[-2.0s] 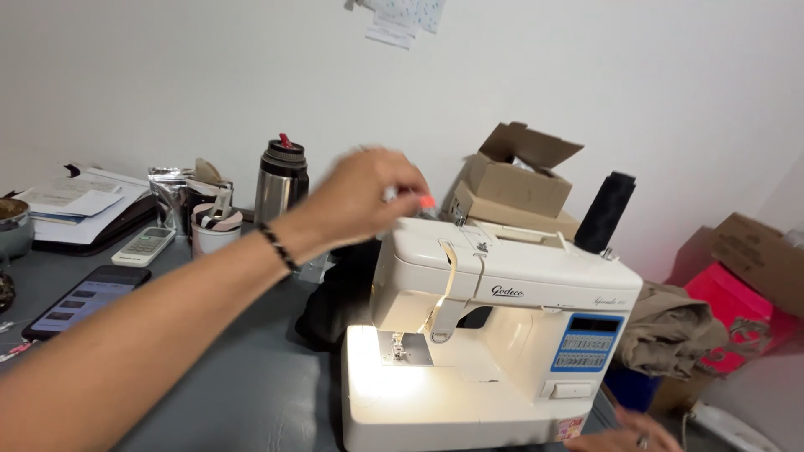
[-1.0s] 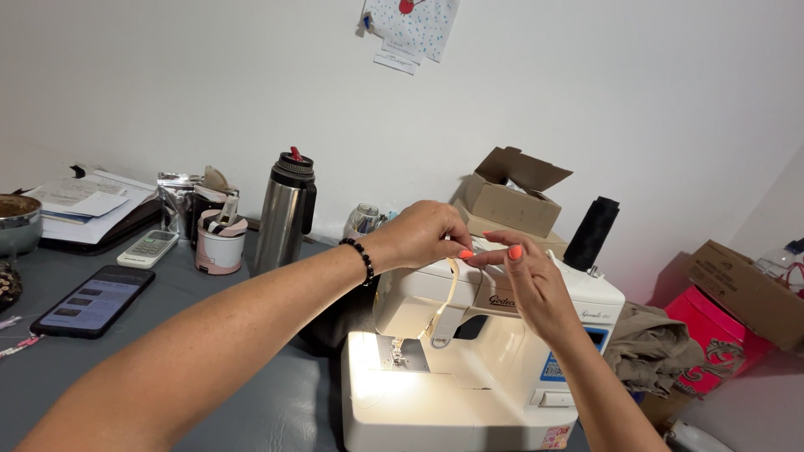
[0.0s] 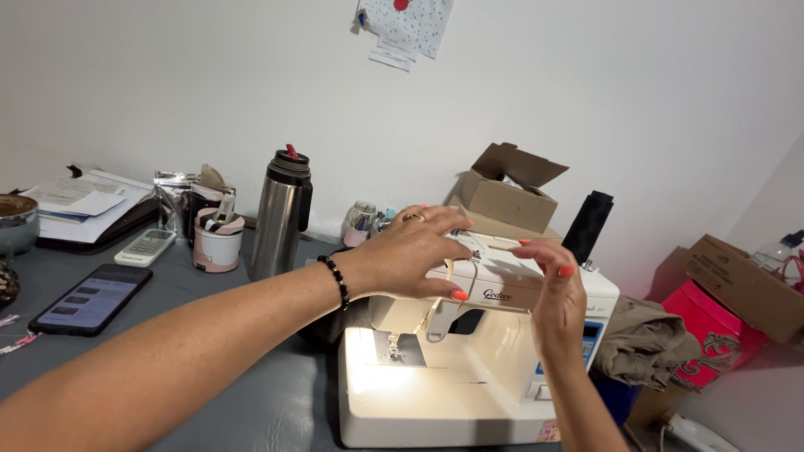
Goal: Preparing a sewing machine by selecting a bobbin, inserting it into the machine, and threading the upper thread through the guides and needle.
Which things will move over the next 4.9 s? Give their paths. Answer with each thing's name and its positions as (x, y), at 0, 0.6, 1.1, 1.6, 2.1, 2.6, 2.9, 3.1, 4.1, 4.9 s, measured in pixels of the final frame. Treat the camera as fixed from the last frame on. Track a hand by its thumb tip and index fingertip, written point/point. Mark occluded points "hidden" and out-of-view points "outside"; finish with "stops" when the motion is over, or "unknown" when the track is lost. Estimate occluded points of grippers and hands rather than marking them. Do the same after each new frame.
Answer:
black sewing thread: (484, 255) (478, 273) (479, 278) (472, 332) (456, 318) stops
left hand: (463, 295)/(470, 259) (464, 306)/(473, 263) (454, 282)/(450, 270) (471, 362)/(488, 383) (426, 345)/(435, 369) (395, 322)/(387, 331) (389, 333)/(367, 348) (398, 316)/(379, 335) (394, 292)/(390, 318) (373, 328)/(356, 337)
right hand: (567, 259)/(514, 248) (474, 287)/(495, 255) (533, 318)/(524, 311) outside outside (635, 396)/(625, 401) (638, 314)/(630, 316) (621, 300)/(601, 302) (605, 331)/(590, 337) (605, 337)/(605, 336)

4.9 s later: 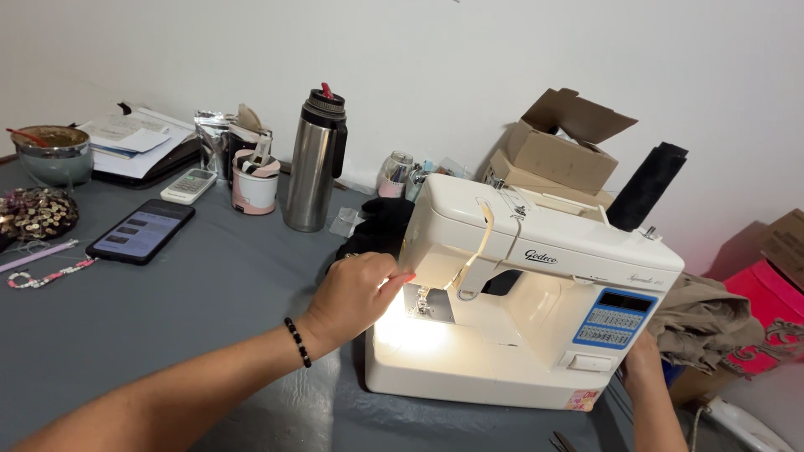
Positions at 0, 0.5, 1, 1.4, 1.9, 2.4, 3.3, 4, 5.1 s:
black sewing thread: (491, 272) (492, 270) (456, 275) (484, 260) (491, 271) (423, 287) (444, 288) (434, 289) (435, 282)
left hand: (407, 279)/(389, 287) (420, 261)/(395, 273) (420, 261)/(417, 283) (441, 220)/(454, 249) (405, 279)/(380, 295) (386, 282)/(362, 297) (400, 255)/(376, 273) (397, 275)/(368, 295) (390, 273)/(373, 281)
right hand: (657, 311)/(656, 310) (492, 361)/(497, 310) (446, 318)/(459, 277) (495, 307)/(505, 270) (696, 298)/(683, 300) (428, 339)/(429, 297) (459, 301)/(460, 290) (448, 290)/(433, 310) (447, 282)/(426, 321)

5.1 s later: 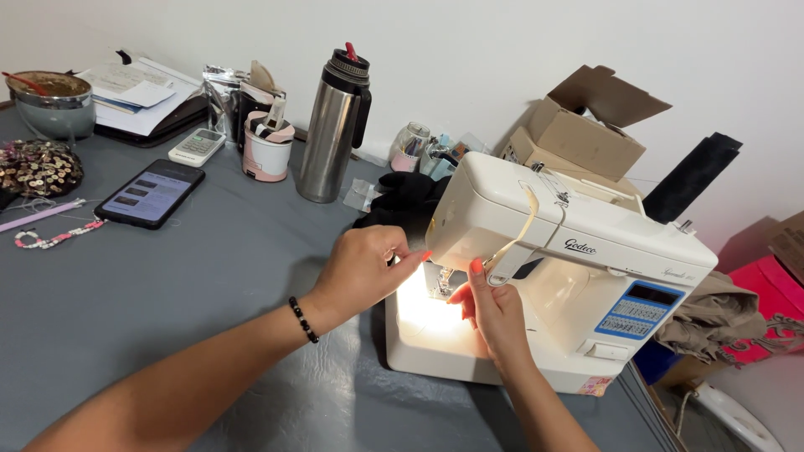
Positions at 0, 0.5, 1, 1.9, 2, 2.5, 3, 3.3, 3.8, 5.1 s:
black sewing thread: (465, 262) (489, 256) (507, 252) (455, 267) (453, 273) (474, 263) (492, 263) (492, 265) (477, 279) (477, 249)
left hand: (422, 252)/(403, 258) (485, 215)/(475, 237) (474, 204)/(479, 227) (411, 269)/(392, 277) (415, 278)/(402, 278) (444, 307)/(472, 263) (455, 317)/(484, 264) (453, 311)/(483, 263) (431, 293)/(403, 285) (473, 207)/(447, 228)
right hand: (476, 262)/(450, 300) (481, 262)/(440, 307) (561, 311)/(551, 309) (474, 289)/(466, 267) (472, 292)/(468, 272) (484, 264)/(532, 222) (507, 282)/(559, 240) (512, 285)/(558, 247) (520, 296)/(524, 285) (464, 299)/(468, 262)

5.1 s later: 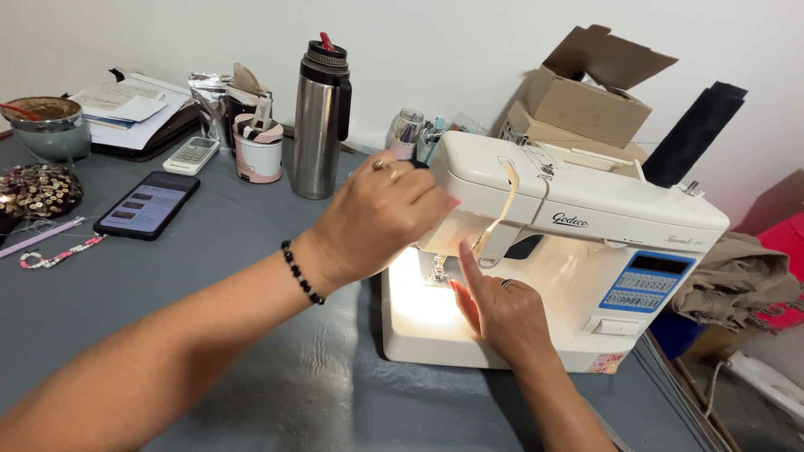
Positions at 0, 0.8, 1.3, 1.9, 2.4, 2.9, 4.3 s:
black sewing thread: (464, 232) (451, 260) (446, 251) (460, 232) (493, 227) (497, 222) (435, 286)
left hand: (451, 188)/(425, 213) (413, 244)/(390, 248) (401, 236)/(372, 255) (428, 204)/(416, 234) (489, 179)/(487, 206) (438, 194)/(435, 213) (399, 301)/(387, 309)
right hand: (458, 285)/(458, 247) (471, 271)/(482, 295) (464, 258)/(446, 309) (470, 242)/(436, 294) (476, 245)/(429, 297) (402, 342)/(418, 353) (466, 278)/(458, 279)

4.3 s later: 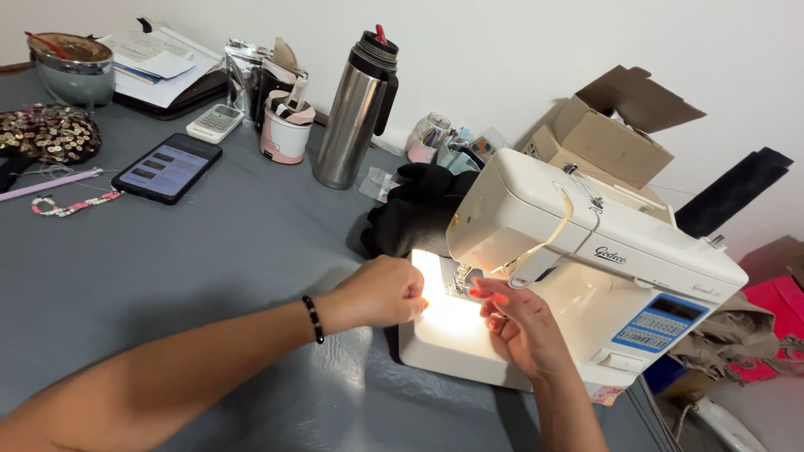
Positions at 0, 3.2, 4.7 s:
black sewing thread: (457, 295) (556, 279) (537, 314)
left hand: (419, 304)/(407, 310) (460, 410)/(428, 411) (514, 286)/(513, 308)
right hand: (490, 292)/(479, 291) (582, 289)/(585, 290) (574, 328)/(563, 308)

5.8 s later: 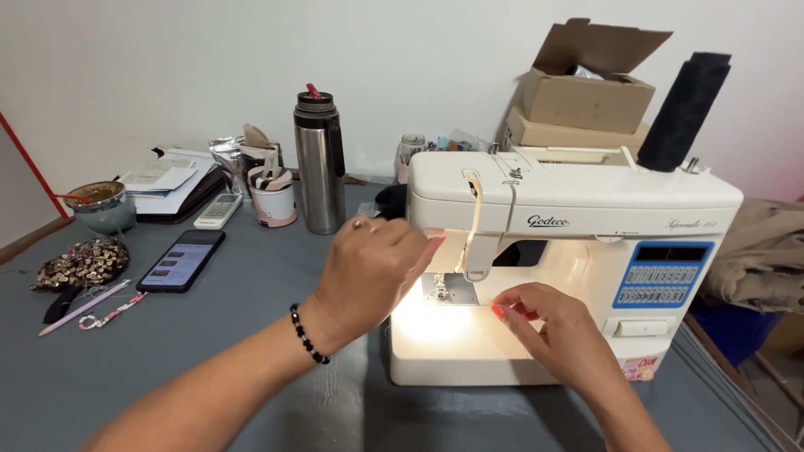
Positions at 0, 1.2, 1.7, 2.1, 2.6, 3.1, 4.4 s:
black sewing thread: (467, 274) (475, 215) (485, 217) (479, 231) (447, 294) (453, 282) (442, 277)
left hand: (442, 241)/(407, 264) (464, 138)/(439, 151) (441, 167)/(420, 184) (437, 273)/(432, 294) (472, 405)/(440, 370) (438, 322)/(441, 288) (393, 302)/(408, 309)
right hand: (506, 311)/(499, 312) (555, 279)/(546, 266) (546, 285)/(538, 271) (523, 291)/(511, 286) (448, 324)/(434, 318) (460, 301)/(461, 314) (455, 284)/(469, 289)

